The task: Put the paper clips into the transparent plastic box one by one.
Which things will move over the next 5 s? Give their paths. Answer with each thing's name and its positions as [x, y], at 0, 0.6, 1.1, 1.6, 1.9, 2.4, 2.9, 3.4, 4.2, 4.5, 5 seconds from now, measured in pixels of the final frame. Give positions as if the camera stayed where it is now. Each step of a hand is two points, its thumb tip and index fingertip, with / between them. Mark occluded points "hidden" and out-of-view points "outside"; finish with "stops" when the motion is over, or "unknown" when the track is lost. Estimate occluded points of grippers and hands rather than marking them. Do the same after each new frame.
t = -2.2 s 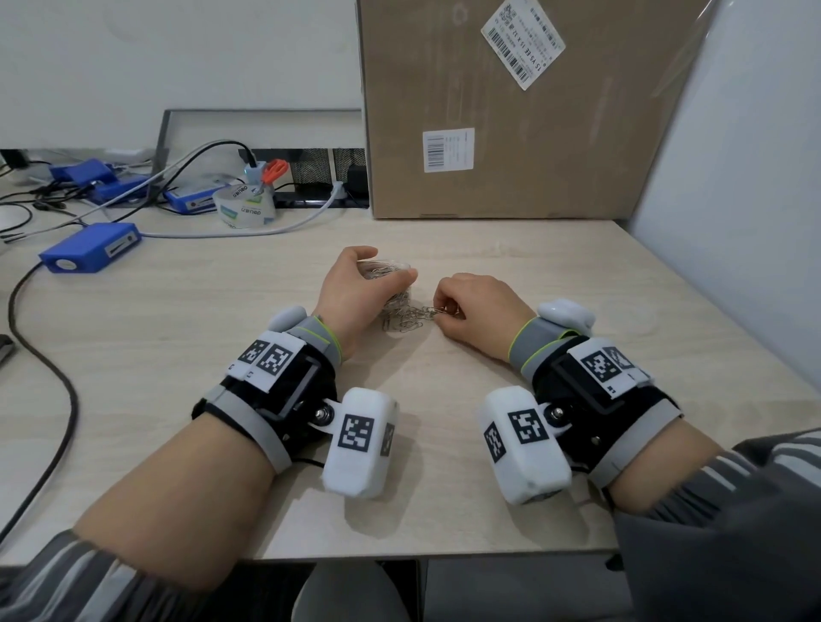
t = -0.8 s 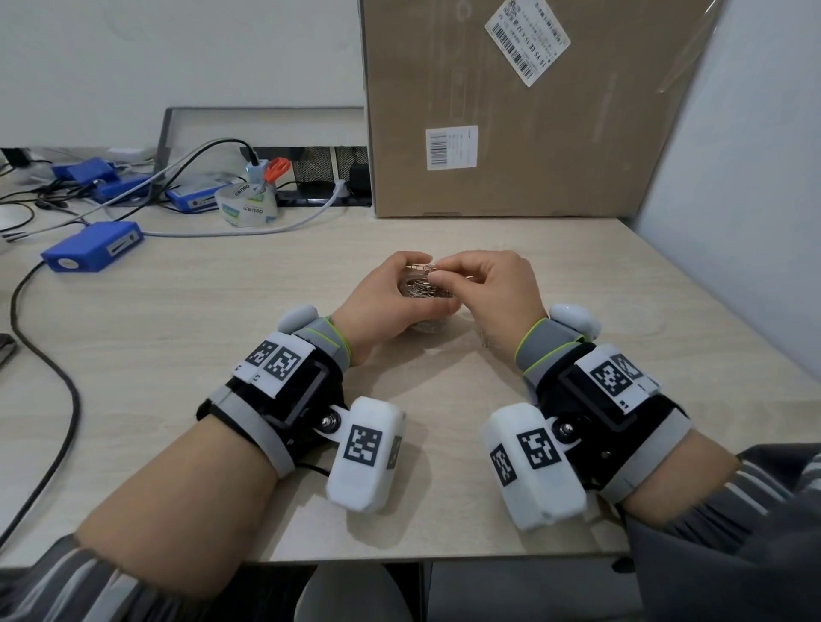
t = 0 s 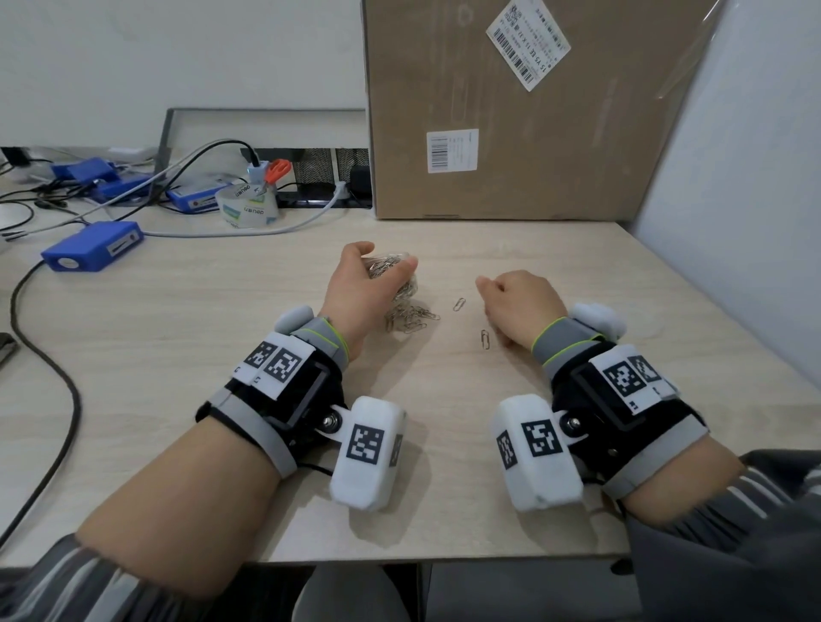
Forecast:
transparent plastic box: [390, 274] [374, 270] [371, 270] [378, 270] [377, 273] [377, 275] [380, 277] [417, 289] [441, 303] [417, 287] [385, 277]
bunch of metal paper clips: [412, 317] [412, 317] [417, 319] [453, 325] [441, 327] [438, 320] [446, 319] [448, 259] [433, 286] hidden hidden
left hand: [413, 252]/[373, 240] [391, 243]/[347, 237] [387, 243]/[346, 236] [393, 245]/[354, 237] [396, 247]/[356, 238] [398, 249]/[358, 243] [400, 251]/[362, 242] [449, 290]/[423, 254] [465, 319]/[454, 273] [450, 285]/[419, 246] [412, 262]/[375, 244]
right hand: [482, 275]/[494, 316] [408, 325]/[409, 285] [399, 332]/[392, 318] [456, 288]/[453, 280] [440, 312]/[434, 309] [434, 325]/[434, 315] [445, 312]/[443, 310] [455, 267]/[453, 265] [435, 278]/[428, 271] [472, 231]/[463, 263] [445, 286]/[460, 308]

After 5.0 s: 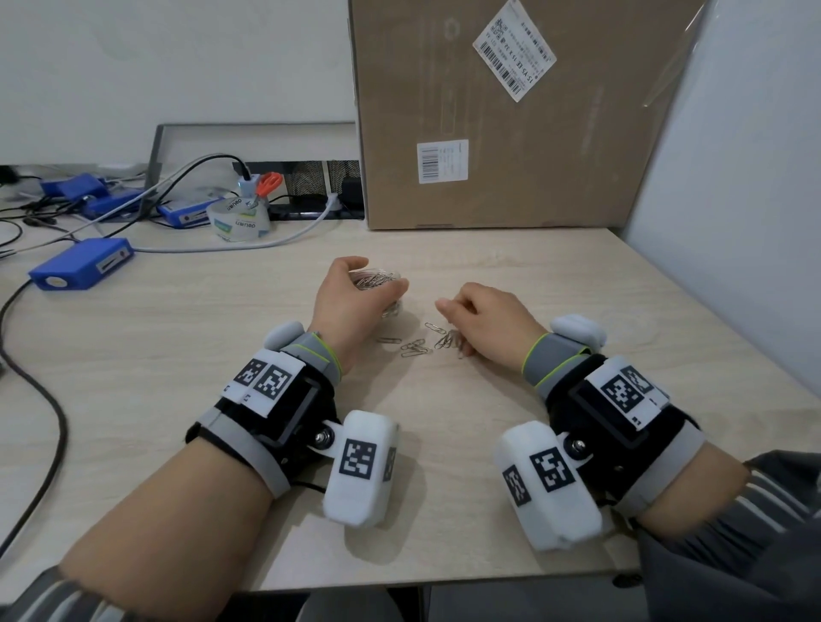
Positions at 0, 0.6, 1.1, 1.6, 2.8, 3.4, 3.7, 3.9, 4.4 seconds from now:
transparent plastic box: [377, 290] [364, 286] [366, 288] [369, 287] [369, 291] [381, 293] [420, 307] [427, 308] [391, 293]
bunch of metal paper clips: [436, 341] [429, 344] [423, 346] [433, 343] [427, 340] [446, 301] [448, 271] [427, 285] hidden
left hand: [405, 275]/[367, 257] [390, 267]/[351, 254] [392, 269]/[354, 256] [394, 269]/[357, 257] [399, 271]/[359, 259] [409, 280]/[374, 263] [456, 317]/[428, 273] [454, 323]/[435, 279] [421, 285]/[387, 256]
right hand: [438, 298]/[453, 319] [395, 353]/[373, 338] [412, 330]/[418, 296] [421, 366]/[418, 325] [437, 322]/[433, 321] [452, 295]/[444, 295] [447, 266]/[444, 262] [436, 281]/[428, 279] [470, 279]/[477, 301]

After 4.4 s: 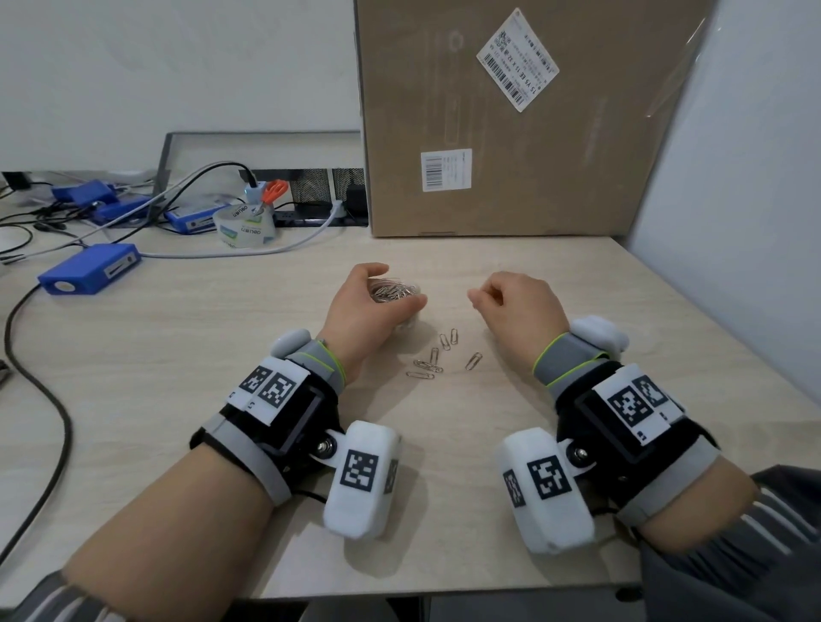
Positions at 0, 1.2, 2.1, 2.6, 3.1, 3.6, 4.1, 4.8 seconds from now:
right hand: [472, 287]/[479, 309] [453, 333]/[448, 333] [460, 326]/[456, 322] [467, 320]/[459, 321] [468, 328]/[462, 327] [429, 361]/[426, 357] [423, 362]/[425, 336] [430, 355]/[421, 352]

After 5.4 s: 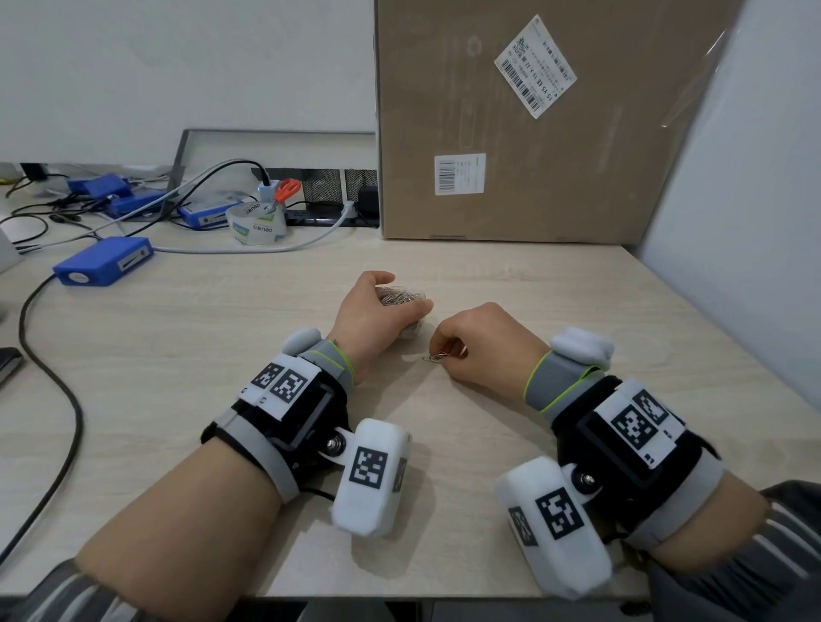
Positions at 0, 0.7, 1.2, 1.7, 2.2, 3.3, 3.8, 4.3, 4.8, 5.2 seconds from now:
transparent plastic box: [402, 308] [419, 312] [436, 318] [397, 304] [399, 307] [400, 308] [401, 310] [401, 310] [424, 310] [438, 319]
small bunch of metal paper clips: [440, 355] [456, 290] [430, 303] hidden hidden hidden hidden hidden hidden hidden
metal paper clip: [448, 336] [448, 336] [448, 336] [448, 336] [448, 336] [451, 340] [451, 341] [452, 341] [455, 284] [435, 302]
left hand: [431, 297]/[394, 275] [448, 310]/[418, 276] [463, 334]/[448, 295] [428, 294]/[391, 269] [429, 294]/[392, 272] [430, 298]/[393, 274] [429, 297]/[394, 275] [430, 297]/[393, 274] [456, 314]/[426, 279] [465, 333]/[452, 297]
right hand: [448, 355]/[429, 354] [469, 293]/[453, 283] [443, 299]/[429, 286] [437, 352]/[455, 348] [450, 360]/[452, 361] [454, 333]/[458, 337] [455, 334]/[460, 338] [454, 336]/[460, 334] [461, 288]/[463, 286] [440, 299]/[439, 302]

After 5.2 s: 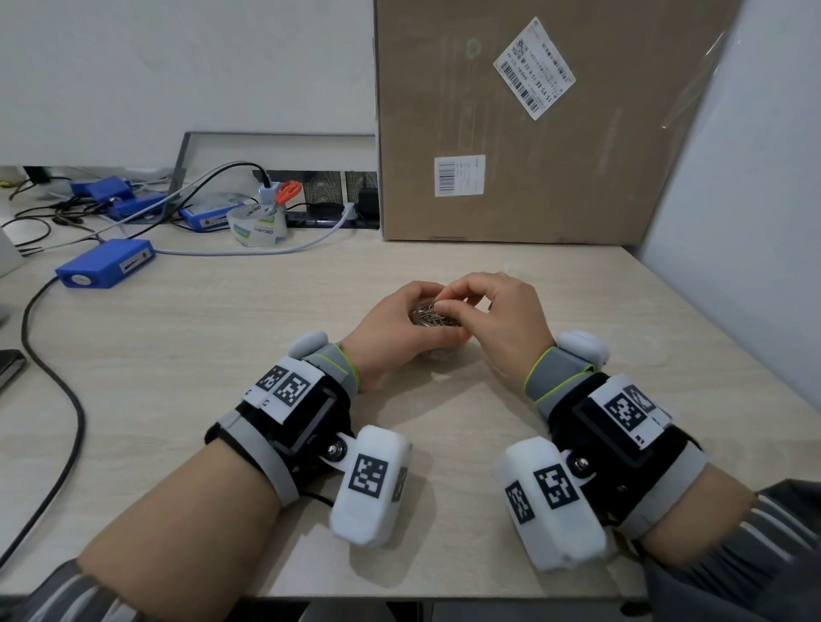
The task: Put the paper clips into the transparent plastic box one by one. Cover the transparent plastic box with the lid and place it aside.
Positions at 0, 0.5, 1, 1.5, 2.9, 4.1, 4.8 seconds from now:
transparent plastic box: [437, 321] [429, 307] [427, 305] [439, 314] [446, 331] [450, 325] [455, 325]
round clear plastic lid: [639, 346] [613, 321] [581, 290] [543, 252] [455, 313] [460, 306] [464, 305]
left hand: [464, 334]/[452, 298] [455, 297]/[435, 274] [446, 285]/[432, 271] [468, 327]/[451, 292] [470, 352]/[452, 293] [478, 349]/[456, 291] [472, 348]/[463, 293]
right hand: [439, 301]/[438, 303] [559, 303]/[571, 297] [590, 330]/[595, 341] [506, 254]/[527, 245] [444, 326]/[454, 305] [444, 320]/[451, 298] [459, 324]/[450, 292]

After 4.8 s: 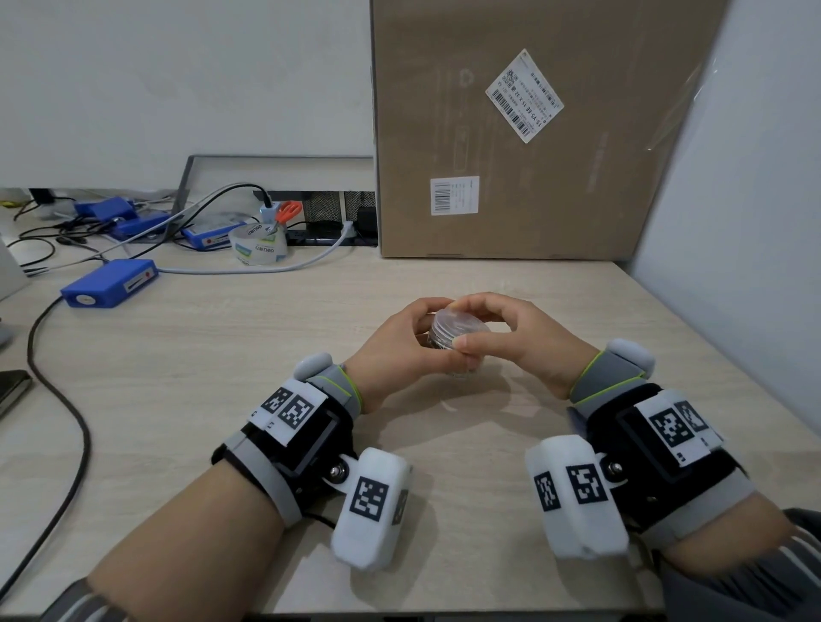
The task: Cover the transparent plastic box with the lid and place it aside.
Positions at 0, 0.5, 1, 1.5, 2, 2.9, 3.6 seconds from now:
round clear plastic lid: [459, 327] [456, 328] [443, 317] stops
left hand: [468, 364]/[459, 311] [471, 362]/[453, 302] [464, 344]/[442, 296] [465, 347]/[443, 294] [468, 344]/[443, 292] [466, 352]/[444, 295] [466, 352]/[444, 291]
right hand: [456, 341]/[447, 310] [445, 340]/[452, 319] [449, 314]/[449, 294] [450, 317]/[451, 293] [450, 313]/[452, 284] [437, 326]/[448, 310] [439, 332]/[445, 305]

